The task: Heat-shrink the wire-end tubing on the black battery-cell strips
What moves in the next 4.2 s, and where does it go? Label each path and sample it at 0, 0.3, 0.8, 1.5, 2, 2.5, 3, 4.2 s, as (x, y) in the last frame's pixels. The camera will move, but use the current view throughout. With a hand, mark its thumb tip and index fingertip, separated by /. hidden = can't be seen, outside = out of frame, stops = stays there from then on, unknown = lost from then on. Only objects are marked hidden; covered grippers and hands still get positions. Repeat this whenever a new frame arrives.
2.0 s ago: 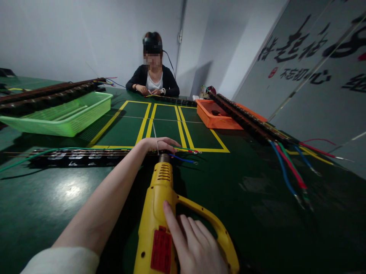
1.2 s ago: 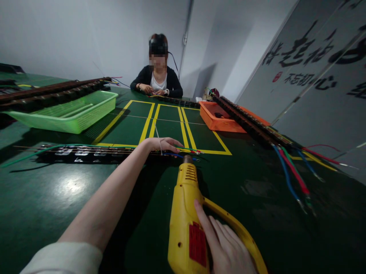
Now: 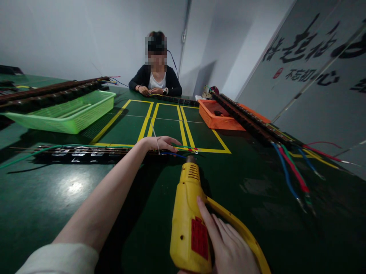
yellow heat gun: (190, 213) (185, 213) (158, 213) (190, 208) (160, 213) (180, 212) (191, 207) (196, 204)
left hand: (177, 152)/(182, 146) (177, 152)/(182, 147) (177, 152)/(181, 146) (177, 152)/(182, 146) (178, 149)/(181, 145) (174, 147)/(175, 148) (173, 156)/(173, 153) (174, 154)/(173, 152)
right hand: outside/(204, 195) (168, 268)/(199, 197) (142, 264)/(166, 196) (178, 258)/(201, 193) (154, 248)/(169, 199) outside/(188, 196) (178, 259)/(203, 195) (184, 254)/(207, 192)

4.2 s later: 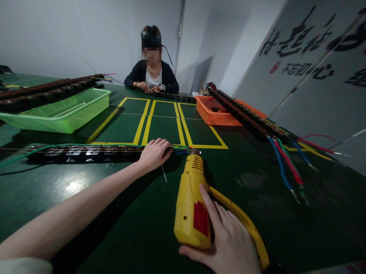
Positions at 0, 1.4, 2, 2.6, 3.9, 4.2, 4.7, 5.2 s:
yellow heat gun: (193, 199) (196, 197) (170, 202) (193, 200) (177, 202) (190, 199) (169, 199) (162, 204)
right hand: (182, 246)/(204, 186) (187, 249)/(207, 185) (153, 259)/(179, 186) (183, 250)/(202, 186) (162, 265)/(186, 187) (179, 248)/(202, 187) (150, 257)/(179, 185) outside/(169, 190)

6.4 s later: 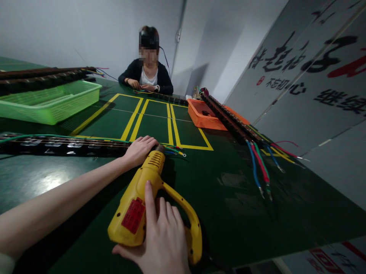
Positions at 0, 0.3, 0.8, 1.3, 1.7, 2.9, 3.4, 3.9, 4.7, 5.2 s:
yellow heat gun: (139, 195) (148, 193) (174, 193) (139, 192) (153, 192) hidden hidden hidden (159, 183) (155, 176)
black battery-cell strip with colored wires: (81, 147) (81, 147) (82, 147) (81, 146) (82, 147) (90, 141) (89, 139) (83, 139) (85, 143) (81, 142)
left hand: (155, 151)/(157, 147) (155, 150)/(157, 146) (155, 149)/(157, 146) (155, 151)/(157, 147) (155, 149)/(159, 145) (157, 149)/(160, 147) (159, 146)/(162, 145) (152, 138)/(158, 137) (152, 133)/(150, 136) (149, 131)/(148, 135)
right hand: (111, 258)/(150, 180) (127, 253)/(159, 179) (157, 235)/(185, 181) (121, 248)/(151, 178) (140, 245)/(163, 178) unknown

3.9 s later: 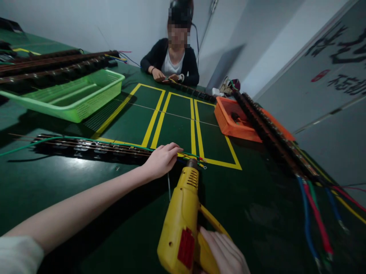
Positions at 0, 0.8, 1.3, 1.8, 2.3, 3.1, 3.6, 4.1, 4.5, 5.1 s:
yellow heat gun: hidden (182, 215) (179, 208) (183, 195) (201, 196) (174, 200) (178, 199) (198, 189) (193, 196) (182, 197)
left hand: (177, 154)/(183, 152) (178, 147)/(173, 148) (174, 144)/(172, 146) (172, 141)/(169, 143) (173, 143)/(170, 145) (172, 140)/(170, 143) (169, 149)/(172, 144) (166, 157)/(174, 144) stops

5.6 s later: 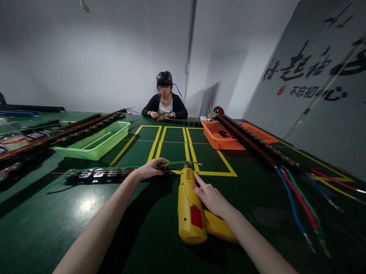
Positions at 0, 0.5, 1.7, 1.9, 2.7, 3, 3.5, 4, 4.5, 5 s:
yellow heat gun: (190, 202) (186, 208) (193, 202) (192, 206) (174, 210) (190, 203) (176, 212) (171, 210) (193, 205) (176, 217)
left hand: (163, 174)/(169, 163) (162, 174)/(168, 164) (163, 173)/(162, 168) (163, 173)/(162, 169) (165, 172)/(162, 169) (168, 165)/(163, 165) stops
right hand: (190, 183)/(191, 179) (184, 185)/(189, 173) (194, 183)/(196, 181) (191, 185)/(193, 181) (174, 189)/(178, 177) (190, 185)/(193, 177) (174, 189)/(180, 177) (171, 190)/(176, 178) (194, 188)/(197, 183) (175, 192)/(181, 178)

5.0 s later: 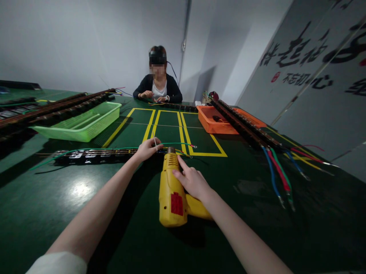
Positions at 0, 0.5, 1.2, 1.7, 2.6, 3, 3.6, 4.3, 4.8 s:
yellow heat gun: (173, 190) (168, 183) (185, 182) (164, 185) (185, 181) (178, 183) (163, 185) (182, 182) (163, 185)
right hand: (172, 168)/(176, 157) (169, 165)/(174, 152) (187, 166)/(189, 160) (164, 169)/(169, 161) (188, 165)/(191, 161) (178, 166)/(182, 159) (164, 167)/(170, 158) (184, 166)/(187, 160) (164, 169)/(169, 161)

